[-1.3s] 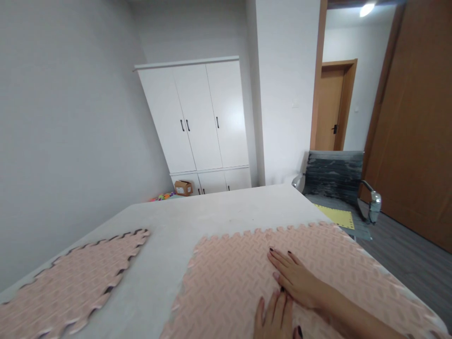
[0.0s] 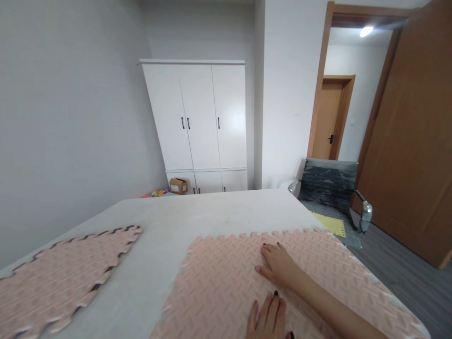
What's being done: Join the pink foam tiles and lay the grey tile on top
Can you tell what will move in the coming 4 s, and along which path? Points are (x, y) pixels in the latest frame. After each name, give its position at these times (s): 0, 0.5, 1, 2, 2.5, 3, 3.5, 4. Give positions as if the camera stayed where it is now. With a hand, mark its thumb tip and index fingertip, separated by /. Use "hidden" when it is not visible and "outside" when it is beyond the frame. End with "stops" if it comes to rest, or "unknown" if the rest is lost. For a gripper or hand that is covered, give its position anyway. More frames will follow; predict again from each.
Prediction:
pink foam tile: (67, 277) (67, 277) (67, 277) (67, 277) (69, 270) (70, 263) (266, 212) (291, 204)
right hand: (258, 265)/(261, 253) (262, 254)/(261, 239) (262, 256)/(260, 241) (265, 259)/(261, 243) (265, 259)/(262, 243) (286, 255)/(277, 239) (318, 220)/(307, 224) (325, 218)/(323, 214)

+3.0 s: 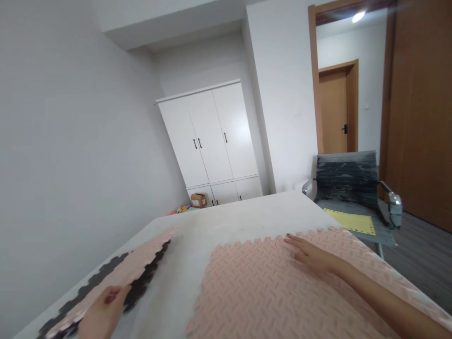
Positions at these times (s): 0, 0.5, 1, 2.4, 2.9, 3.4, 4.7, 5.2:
pink foam tile: (127, 270) (274, 215) (299, 204) (297, 213) stops
left hand: (130, 284)/(126, 292) (247, 217)/(244, 221) (277, 214)/(277, 214) (291, 237)/(295, 236) (304, 238)/(304, 233) (309, 237)/(312, 229) unknown
right hand: (293, 254)/(286, 240) (323, 218)/(315, 223) (335, 215)/(333, 212) (332, 220)/(332, 215) (332, 220)/(332, 215) (329, 225)/(326, 215) stops

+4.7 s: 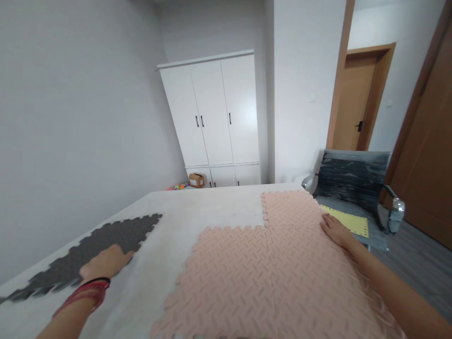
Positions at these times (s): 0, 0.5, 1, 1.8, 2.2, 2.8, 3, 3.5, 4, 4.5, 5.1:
dark grey foam tile: hidden hidden (175, 182) (236, 208) (237, 203) (239, 209) (239, 209) (240, 209) (238, 209) (239, 207) (240, 205)

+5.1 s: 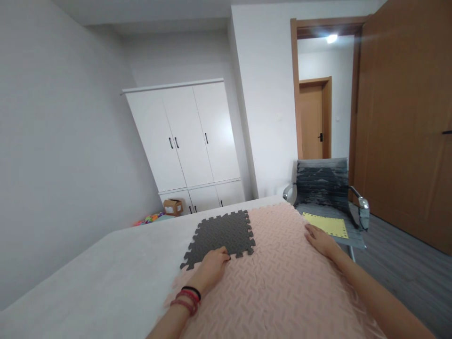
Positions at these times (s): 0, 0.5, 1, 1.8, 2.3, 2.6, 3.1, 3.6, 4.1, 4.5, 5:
left hand: (225, 261)/(232, 264) (237, 260)/(243, 261) (246, 259)/(253, 258) (253, 242)/(253, 236) (253, 231)/(252, 226) (252, 226)/(250, 223) (252, 220)/(251, 217) (249, 216)/(248, 215) (246, 215)/(244, 213) (202, 232)/(197, 233) (199, 237)/(194, 238)

